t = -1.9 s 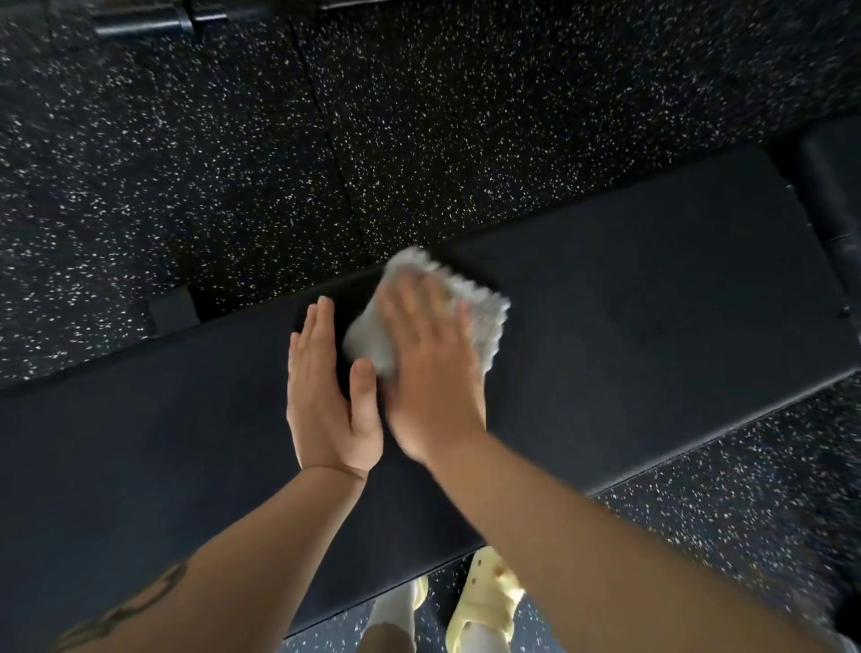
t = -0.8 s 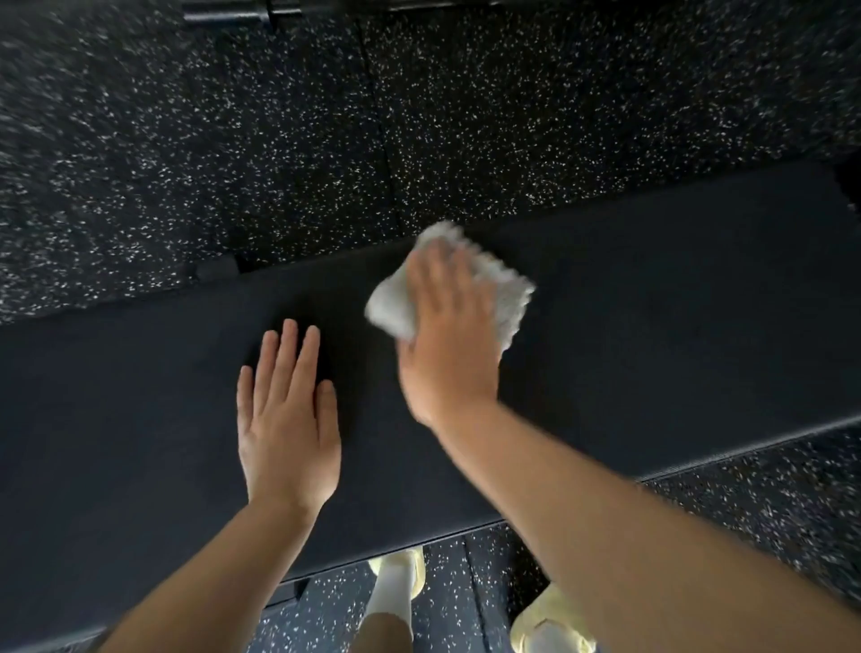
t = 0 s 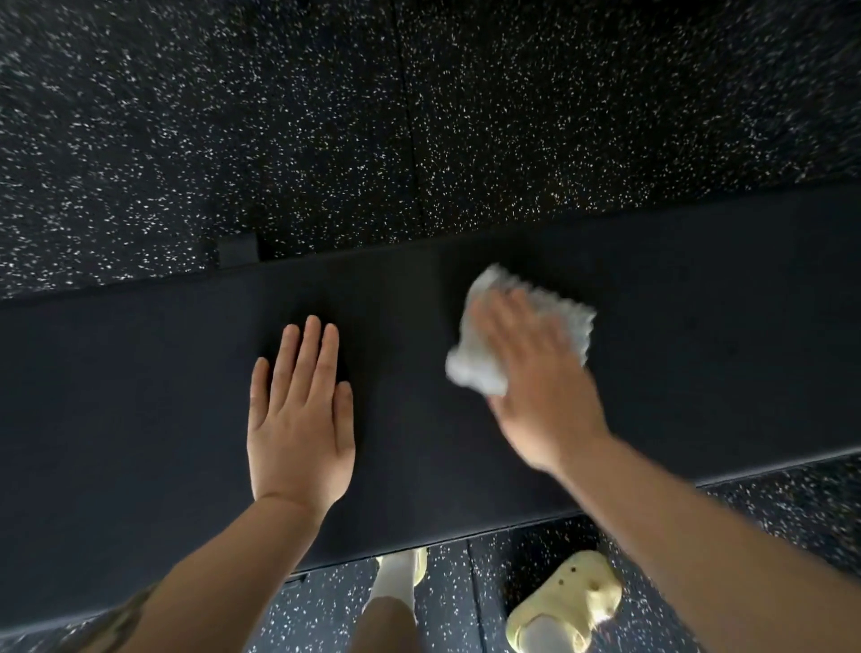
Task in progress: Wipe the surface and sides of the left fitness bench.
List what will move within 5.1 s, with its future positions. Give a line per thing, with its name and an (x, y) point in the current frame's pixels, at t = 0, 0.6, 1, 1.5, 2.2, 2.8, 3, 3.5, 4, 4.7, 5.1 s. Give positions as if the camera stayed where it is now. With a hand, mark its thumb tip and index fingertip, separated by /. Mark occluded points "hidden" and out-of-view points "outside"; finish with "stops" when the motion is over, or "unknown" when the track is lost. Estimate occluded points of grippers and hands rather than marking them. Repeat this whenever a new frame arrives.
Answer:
light gray cleaning cloth: (518, 331) (587, 268) (523, 472) (578, 377) (459, 329) (492, 393) (620, 271) (614, 303) (564, 437) (794, 318) (782, 305)
left hand: (338, 382)/(321, 329) (341, 380)/(325, 325) (367, 367)/(347, 313) (370, 367)/(346, 315) (390, 360)/(373, 305) (390, 359)/(374, 304) (390, 357)/(375, 302) (391, 357)/(376, 302) (405, 356)/(391, 302) (576, 356)/(543, 305) (585, 354)/(554, 303)
right hand: (491, 379)/(488, 299) (544, 285)/(574, 220) (494, 526)/(471, 441) (574, 328)/(565, 340) (406, 374)/(405, 309) (473, 436)/(441, 375) (588, 309)/(590, 243) (611, 352)/(578, 294) (572, 486)/(531, 424) (757, 316)/(800, 267) (747, 332)/(774, 270)

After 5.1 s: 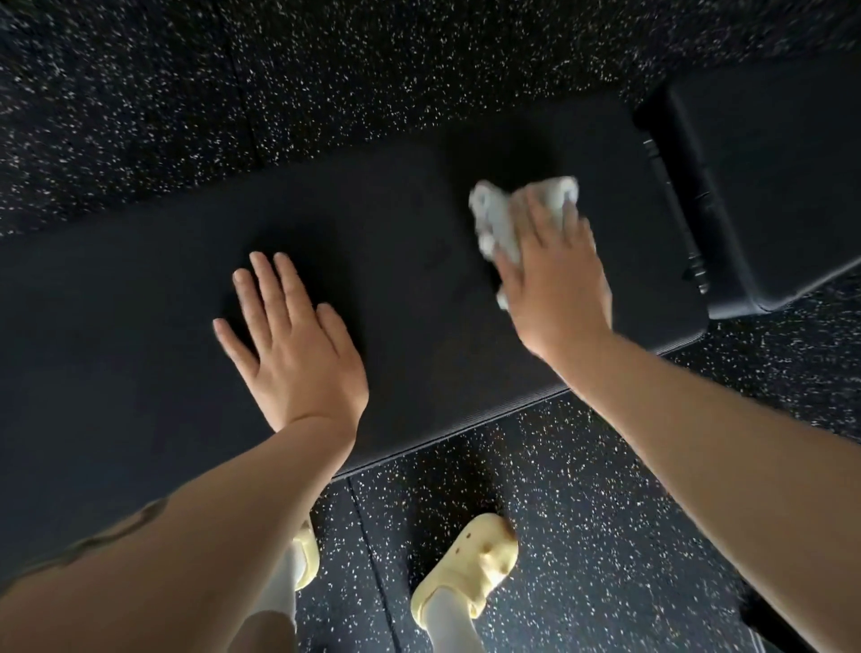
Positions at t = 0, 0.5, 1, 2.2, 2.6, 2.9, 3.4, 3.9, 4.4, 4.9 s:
light gray cleaning cloth: (525, 229) (505, 226) (465, 210) (604, 281) (594, 301) (487, 340) (459, 297) (423, 266) (359, 245) (381, 269)
left hand: (311, 310)/(266, 260) (328, 306)/(293, 252) (328, 304)/(293, 254) (385, 331)/(378, 270) (427, 337)/(431, 275) (422, 338)/(414, 273) (360, 312)/(325, 243) (360, 312)/(327, 244) (332, 309)/(304, 254) (322, 305)/(294, 249)
right hand: (501, 263)/(511, 193) (499, 271)/(487, 202) (470, 247)/(450, 191) (592, 286)/(629, 224) (586, 317)/(612, 257) (456, 373)/(461, 300) (429, 323)/(432, 255) (396, 299)/(385, 238) (344, 280)/(325, 215) (360, 309)/(348, 239)

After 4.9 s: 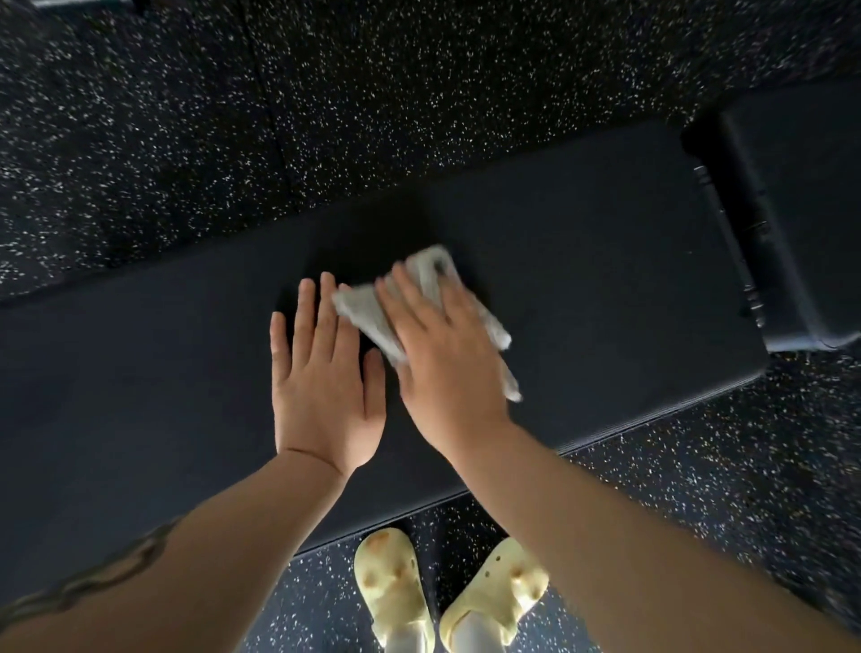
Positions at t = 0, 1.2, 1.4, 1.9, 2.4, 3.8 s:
light gray cleaning cloth: (424, 310) (484, 430) (654, 262) (686, 282) (687, 292) (819, 110)
left hand: (365, 347)/(336, 289) (367, 349)/(333, 288) (367, 349)/(333, 288) (549, 347)/(524, 283) (612, 283)/(600, 222) (710, 228)/(684, 174)
right hand: (403, 350)/(391, 279) (505, 459)/(456, 402) (647, 286)/(670, 221) (700, 309)/(706, 242) (684, 336)/(704, 252) (800, 135)/(828, 68)

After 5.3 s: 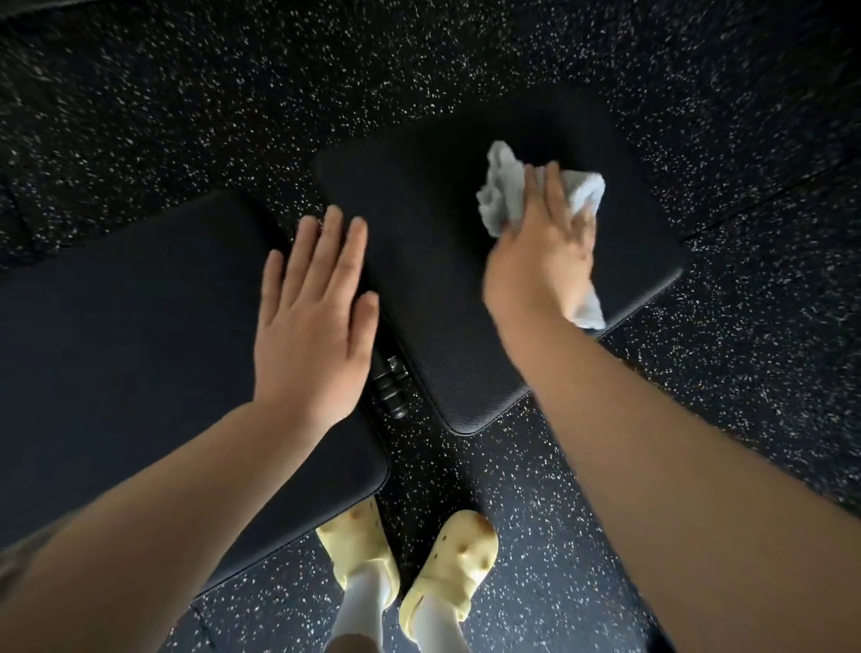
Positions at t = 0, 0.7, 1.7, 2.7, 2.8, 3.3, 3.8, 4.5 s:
light gray cleaning cloth: (541, 215) (502, 261) (462, 140) (598, 113) (566, 97) (408, 169) (532, 202) (382, 214)
left hand: (364, 288)/(350, 215) (335, 278)/(324, 218) (311, 299)/(259, 239) stops
right hand: (512, 226)/(535, 159) (493, 289)/(516, 220) (436, 164)/(451, 80) (586, 171)/(608, 95) (543, 148)/(562, 69) (422, 206)/(395, 139) (547, 242)/(515, 178) (380, 228)/(373, 157)

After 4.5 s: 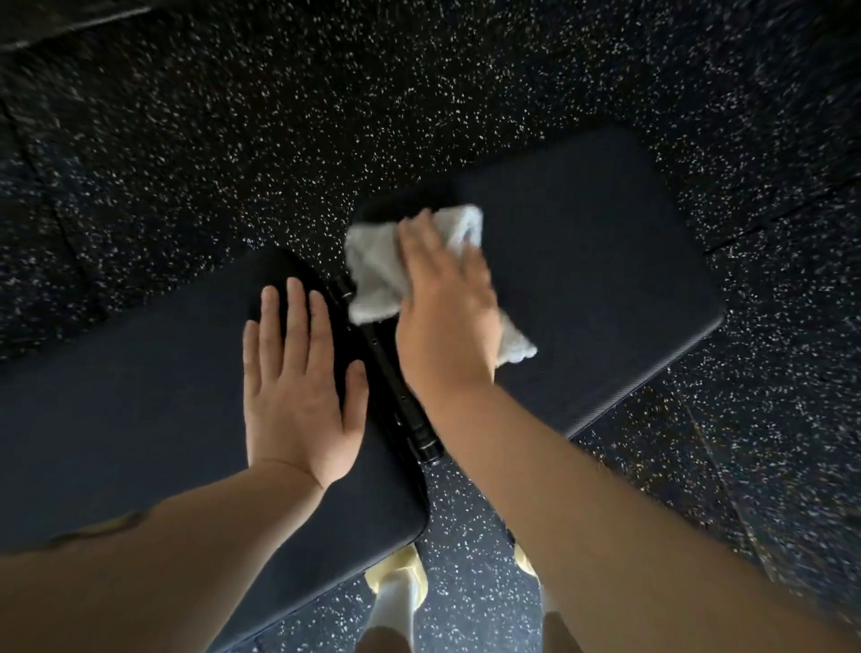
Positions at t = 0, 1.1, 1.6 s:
light gray cleaning cloth: (420, 269) (637, 257) (615, 286)
right hand: (418, 284)/(411, 213) (628, 282)/(649, 245) (601, 302)/(621, 269)

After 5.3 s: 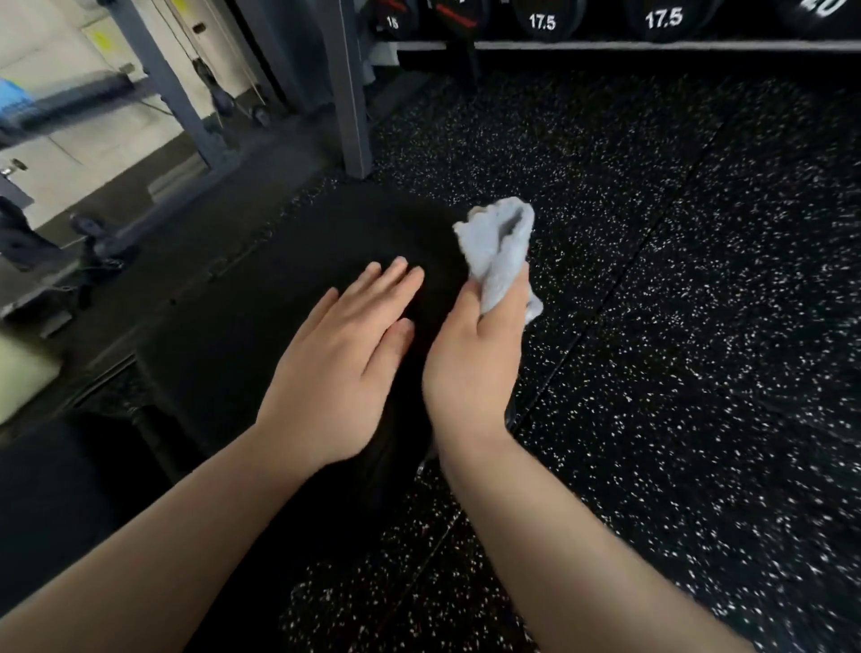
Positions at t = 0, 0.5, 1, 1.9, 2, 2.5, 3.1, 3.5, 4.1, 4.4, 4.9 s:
light gray cleaning cloth: hidden hidden (503, 197) (474, 209) (457, 197) (379, 194) (403, 174) (407, 175) (450, 185) (380, 177) (390, 186)
left hand: (406, 313)/(421, 256) (395, 307)/(414, 244) (423, 242)/(414, 195) (445, 216)/(403, 177) (442, 217)/(402, 183) (427, 221)/(378, 192) (427, 211)/(367, 186) (429, 196)/(381, 170) (427, 188)/(382, 174) (420, 187)/(372, 175) (409, 191)/(363, 181)

